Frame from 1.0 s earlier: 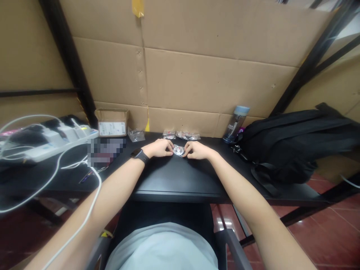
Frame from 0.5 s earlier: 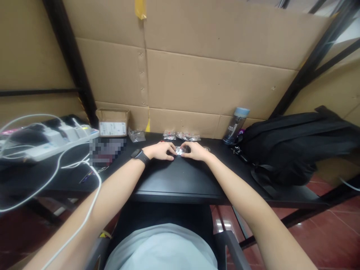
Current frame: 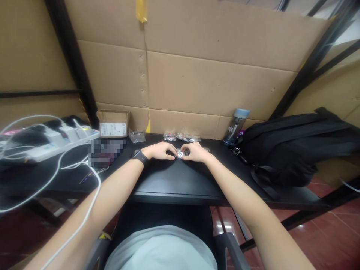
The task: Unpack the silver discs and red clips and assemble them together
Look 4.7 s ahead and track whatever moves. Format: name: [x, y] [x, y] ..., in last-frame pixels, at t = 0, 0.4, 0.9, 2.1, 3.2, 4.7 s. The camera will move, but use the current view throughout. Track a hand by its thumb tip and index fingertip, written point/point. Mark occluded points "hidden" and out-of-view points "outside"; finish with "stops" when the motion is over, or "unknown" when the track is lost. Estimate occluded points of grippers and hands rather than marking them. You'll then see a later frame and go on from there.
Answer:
small clear plastic bag: [181, 154] [181, 153] [176, 128] [184, 137] stops
silver disc: hidden hidden hidden [205, 150] [184, 143] [181, 143]
red clip: hidden [162, 144] [162, 144] [164, 148] [176, 143] [180, 146]
left hand: [174, 158]/[179, 157] [163, 135]/[163, 136] [159, 143]/[160, 141] [164, 148]/[165, 147] [177, 144]/[178, 144] [181, 145]/[181, 145]
right hand: [182, 158]/[181, 152] [184, 158]/[181, 150] [177, 132]/[177, 128] [206, 154]/[203, 148] [185, 148]/[183, 139] [182, 148]/[181, 136]

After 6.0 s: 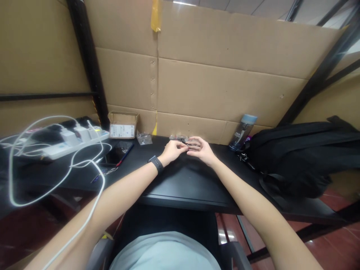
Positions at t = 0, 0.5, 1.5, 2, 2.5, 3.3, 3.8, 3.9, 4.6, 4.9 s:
silver disc: [188, 146] [188, 147] [186, 148] [186, 151] [187, 156] stops
silver disc: hidden hidden hidden hidden hidden [212, 154] [199, 149] [198, 149] stops
left hand: [188, 147]/[188, 148] [188, 148]/[187, 143] [186, 152]/[189, 143] [185, 156]/[188, 150] [182, 157]/[184, 154] [168, 146]/[169, 143] [171, 148]/[171, 149] [171, 148]/[170, 150] stops
right hand: [188, 154]/[190, 140] [188, 154]/[189, 140] [192, 148]/[191, 148] [192, 149]/[192, 150] [200, 148]/[197, 146] [211, 156]/[209, 150] [200, 155]/[197, 149] [199, 152]/[195, 147] [201, 146]/[196, 140] [200, 149]/[195, 141]

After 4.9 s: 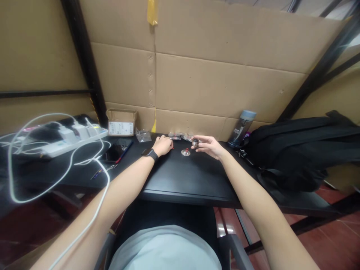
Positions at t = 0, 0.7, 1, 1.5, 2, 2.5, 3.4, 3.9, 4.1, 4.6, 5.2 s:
silver disc: [195, 143] [190, 141] [189, 141] [188, 142] [189, 142] [189, 142] [188, 142] [189, 142] [188, 142] [188, 141] [185, 141]
red clip: [173, 147] [188, 141] stops
left hand: [171, 147]/[171, 149] [187, 143]/[187, 141] [187, 142]/[187, 141] [187, 142]/[187, 143] [189, 143]/[189, 145] [189, 145]/[189, 146] [188, 144]/[188, 145] [187, 144]/[188, 145] [188, 144]/[187, 145] [190, 144]/[187, 137] [190, 148]/[189, 138]
right hand: [199, 145]/[194, 137] [190, 148]/[190, 136] [189, 149]/[189, 137] [188, 151]/[187, 138] [188, 150]/[189, 137] [191, 143]/[188, 137] [188, 150]/[191, 134] [189, 142]/[189, 136] [187, 147]/[191, 134] [187, 150]/[189, 133] [190, 144]/[189, 143]

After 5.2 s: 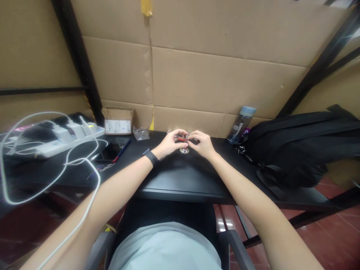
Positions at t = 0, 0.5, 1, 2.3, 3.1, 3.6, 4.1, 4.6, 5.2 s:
silver disc: [183, 138] [185, 137] [193, 147] stops
silver disc: hidden hidden hidden [211, 149] [207, 146] [193, 141] [191, 141] stops
red clip: [184, 139] [188, 138] [195, 144] [192, 145] [192, 145] hidden hidden hidden hidden
red clip: hidden hidden hidden [166, 142] [176, 137] [185, 139] [186, 140] stops
left hand: [188, 146]/[187, 135] [187, 144]/[185, 135] [169, 138]/[173, 135] [163, 142]/[164, 143] [176, 140]/[178, 138] [186, 141]/[187, 139] stops
right hand: [188, 141]/[187, 141] [192, 139]/[191, 140] [197, 144]/[197, 144] [211, 152]/[208, 146] [209, 150]/[207, 145] [196, 146]/[193, 134] [192, 147]/[189, 136] stops

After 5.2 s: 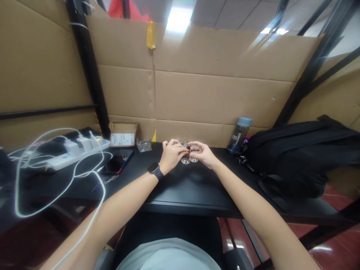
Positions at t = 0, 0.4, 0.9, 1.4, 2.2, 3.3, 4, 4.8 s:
left hand: [188, 152]/[189, 152] [187, 152]/[189, 154] [186, 151]/[187, 151] [185, 152]/[186, 153] [185, 152]/[185, 153] [187, 151]/[187, 145] [185, 148]/[186, 145] [186, 150]/[187, 150]
right hand: [190, 156]/[188, 145] [190, 152]/[188, 146] [190, 151]/[189, 144] [187, 157]/[188, 145] [186, 155]/[186, 144] [188, 151]/[187, 151] [193, 148]/[191, 148] [196, 149]/[196, 149]

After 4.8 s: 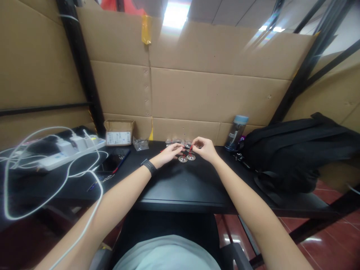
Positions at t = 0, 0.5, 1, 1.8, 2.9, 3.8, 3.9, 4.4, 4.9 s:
silver disc: [183, 159] [183, 159] [183, 159] [183, 159] [183, 160] [181, 147] stops
silver disc: [190, 151] [207, 157] stops
red clip: [183, 155] [183, 155] [183, 155] [183, 155] [183, 157] [184, 146] [184, 146] [182, 147] [182, 150]
red clip: [191, 148] [208, 152] [210, 154] hidden hidden hidden hidden hidden hidden
left hand: [183, 148]/[184, 148] [178, 151]/[179, 149] [169, 145]/[171, 145] [162, 149]/[154, 145] [182, 159]/[184, 159] [183, 148]/[182, 148] stops
right hand: [193, 147]/[193, 147] [211, 152]/[208, 152] [212, 153]/[209, 152] [203, 150]/[201, 149] [191, 157]/[187, 155] [186, 146]/[185, 146] [186, 147]/[184, 147] [185, 148]/[180, 148] [183, 154]/[180, 147]

